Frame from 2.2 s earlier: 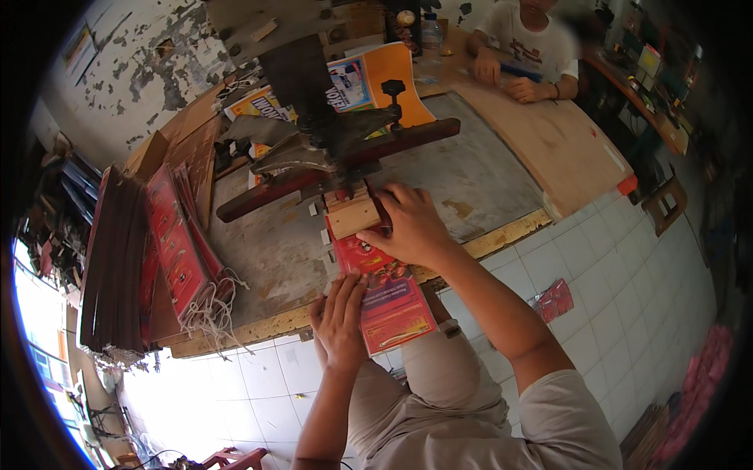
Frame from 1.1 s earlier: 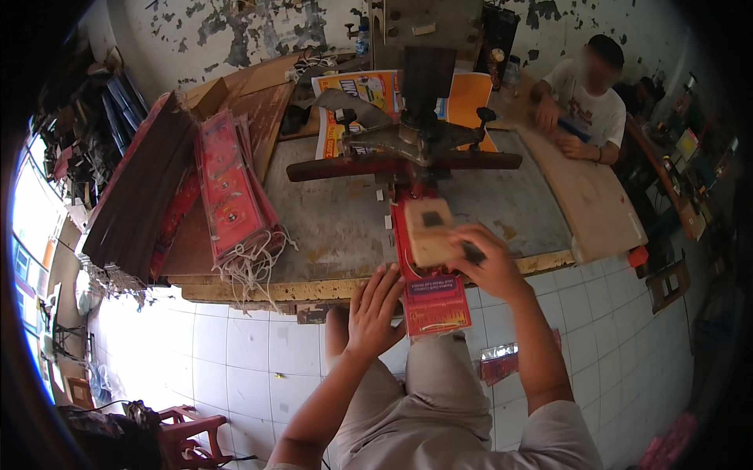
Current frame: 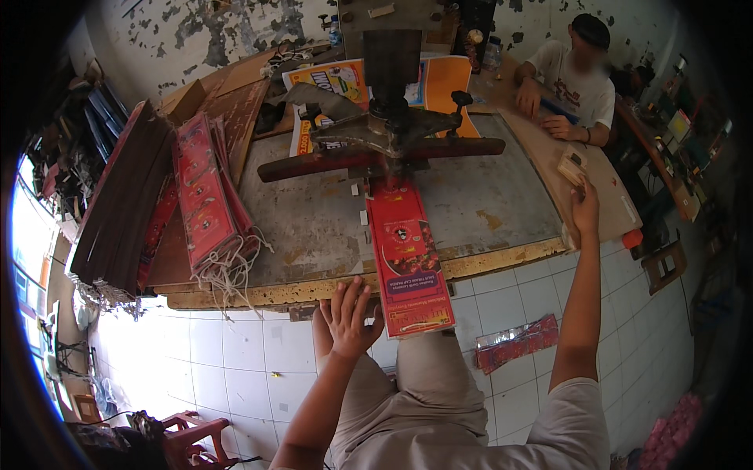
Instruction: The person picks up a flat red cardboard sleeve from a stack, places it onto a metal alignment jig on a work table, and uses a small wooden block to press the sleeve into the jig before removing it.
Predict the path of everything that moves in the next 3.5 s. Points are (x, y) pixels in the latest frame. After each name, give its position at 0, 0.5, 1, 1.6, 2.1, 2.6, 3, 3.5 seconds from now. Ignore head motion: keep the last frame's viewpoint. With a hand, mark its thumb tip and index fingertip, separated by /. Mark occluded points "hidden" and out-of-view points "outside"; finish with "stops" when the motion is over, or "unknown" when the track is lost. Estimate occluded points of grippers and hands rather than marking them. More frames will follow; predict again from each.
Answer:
red printed cardboard sleeve: (407, 253) (407, 253) (407, 253) (415, 233) (402, 214) (398, 203) (396, 195) (397, 203)
left hand: (375, 306)/(366, 286) (377, 307)/(366, 288) (344, 270)/(339, 247) (363, 146)/(357, 135) unknown
right hand: (575, 190)/(580, 172) (576, 190)/(582, 173) (436, 329)/(439, 279) (426, 336)/(426, 295) (425, 319)/(421, 280) (412, 295)/(409, 251) (410, 283)/(410, 239) (412, 264)/(408, 225)

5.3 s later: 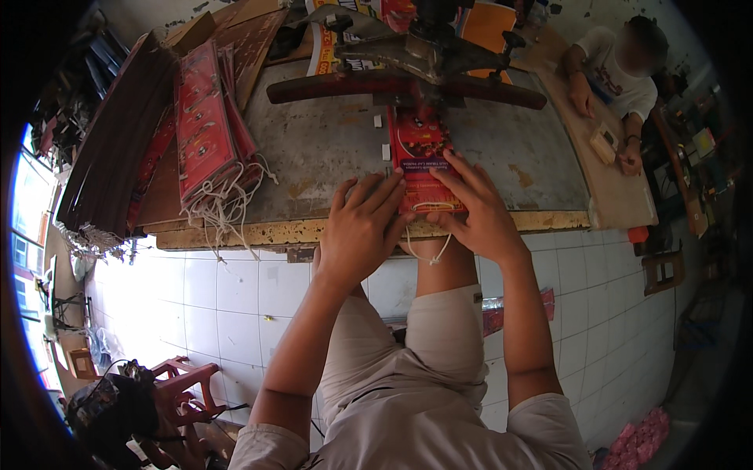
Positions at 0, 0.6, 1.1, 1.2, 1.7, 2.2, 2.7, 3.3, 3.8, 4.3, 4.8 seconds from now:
small wooden block: (604, 145) (604, 145) (604, 145) (604, 145) (601, 140) (478, 197) (425, 133) (422, 131) (418, 128) (482, 179) (604, 144)
red printed cardboard sleeve: (421, 149) (425, 153) (432, 152) (429, 150) (427, 149) (418, 146) (418, 116) (418, 173) (422, 169) (426, 153) (426, 153)
left hand: (409, 216)/(401, 182) (406, 215)/(402, 182) (418, 234)/(420, 193) (435, 246)/(436, 201) (446, 251)/(432, 201) (454, 248)/(440, 201) (454, 247)/(443, 197) (457, 251)/(444, 206) (457, 252)/(445, 205) (393, 269)/(391, 236) (363, 251)/(344, 229)
right hand: (431, 218)/(436, 171) (427, 220)/(434, 172) (560, 167)/(570, 150) (583, 159)/(593, 143) (594, 150)/(599, 139) (497, 246)/(493, 221) (429, 170)/(420, 150) (434, 168)/(426, 151) (432, 166)/(432, 146) (486, 223)/(491, 201) (597, 161)/(605, 146)

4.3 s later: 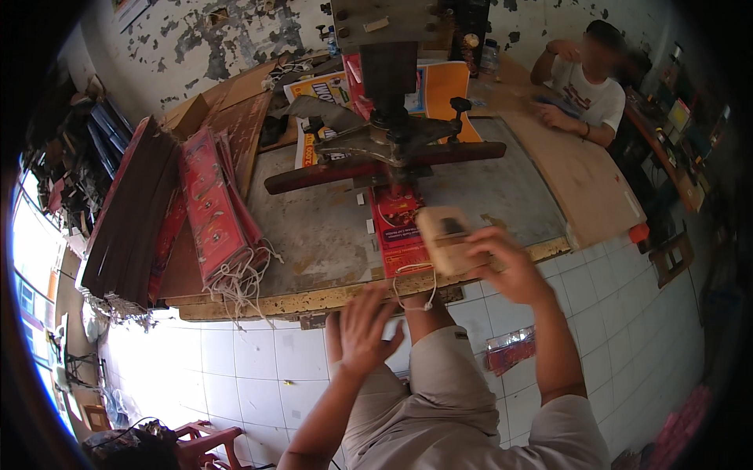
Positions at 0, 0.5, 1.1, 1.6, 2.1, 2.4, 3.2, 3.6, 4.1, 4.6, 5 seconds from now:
small wooden block: (448, 240) (578, 166) stops
red printed cardboard sleeve: (400, 221) (400, 221) (400, 221) (400, 221) (404, 217) (401, 215) (567, 305) (598, 324) hidden hidden hidden
red printed cardboard sleeve: (213, 204) (213, 204) (213, 204) (213, 204) (213, 204) (213, 204) (213, 204) (201, 201) (131, 178) (218, 184) (153, 160)
left hand: (396, 324)/(390, 295) (369, 311)/(349, 294) (367, 311)/(349, 296) (372, 311)/(357, 298) (372, 306)/(360, 288) (373, 303)/(358, 286) (240, 275)/(218, 256) (223, 266)/(214, 243) (90, 205)/(80, 196) (215, 227)/(208, 228) (133, 238)/(124, 235)
right hand: (470, 271)/(472, 251) (577, 183)/(582, 166) (578, 185)/(583, 168) (573, 187)/(581, 167) (419, 281)/(414, 236) (420, 273)/(411, 240) unknown

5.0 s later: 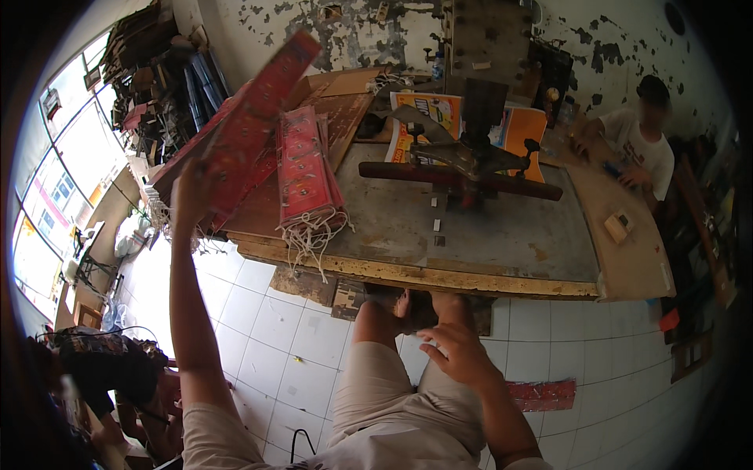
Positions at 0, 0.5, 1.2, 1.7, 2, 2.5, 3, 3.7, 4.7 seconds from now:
small wooden block: (619, 226) (619, 226) (619, 226) (619, 226) (619, 226) (619, 226) (619, 226) (619, 226) (594, 231)
red printed cardboard sleeve: (251, 115) (261, 374) (493, 333) (463, 309) stops
left hand: (213, 171)/(204, 166) (131, 359)/(123, 347) (451, 297)/(455, 268) (442, 287)/(443, 251) (440, 292)/(441, 257) stops
right hand: (421, 349)/(421, 335) (379, 365)/(369, 288) (525, 367)/(532, 341) (481, 336)/(491, 307) (480, 343)/(491, 310) (501, 313)/(512, 288) (480, 277)/(484, 250) (479, 279)/(485, 250) (596, 245)/(599, 231)

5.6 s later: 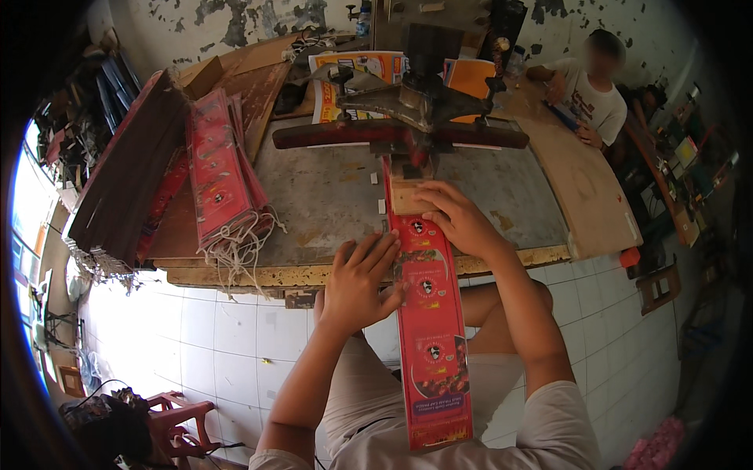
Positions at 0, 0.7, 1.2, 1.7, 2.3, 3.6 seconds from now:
small wooden block: (413, 195) (414, 193) (458, 234) (582, 177) stops
red printed cardboard sleeve: (428, 294) (429, 297) (422, 297) (422, 297) (422, 297) (424, 272)
left hand: (399, 283)/(395, 243) (401, 286)/(395, 246) (382, 301)/(376, 266) (378, 301)/(373, 273) (377, 301)/(374, 274) (404, 294)/(402, 256)
right hand: (429, 214)/(416, 196) (429, 213)/(425, 194) (479, 266)/(478, 247) (579, 196)/(586, 180) (579, 199)/(586, 182) (453, 306)/(456, 275)

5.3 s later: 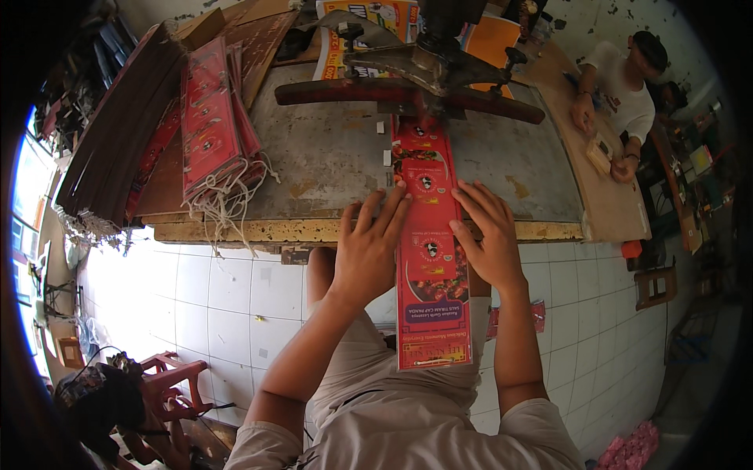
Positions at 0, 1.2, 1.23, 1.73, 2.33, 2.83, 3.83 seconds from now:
small wooden block: (599, 154) (589, 160) (582, 161) (430, 179) (421, 148) (423, 148) (593, 139)

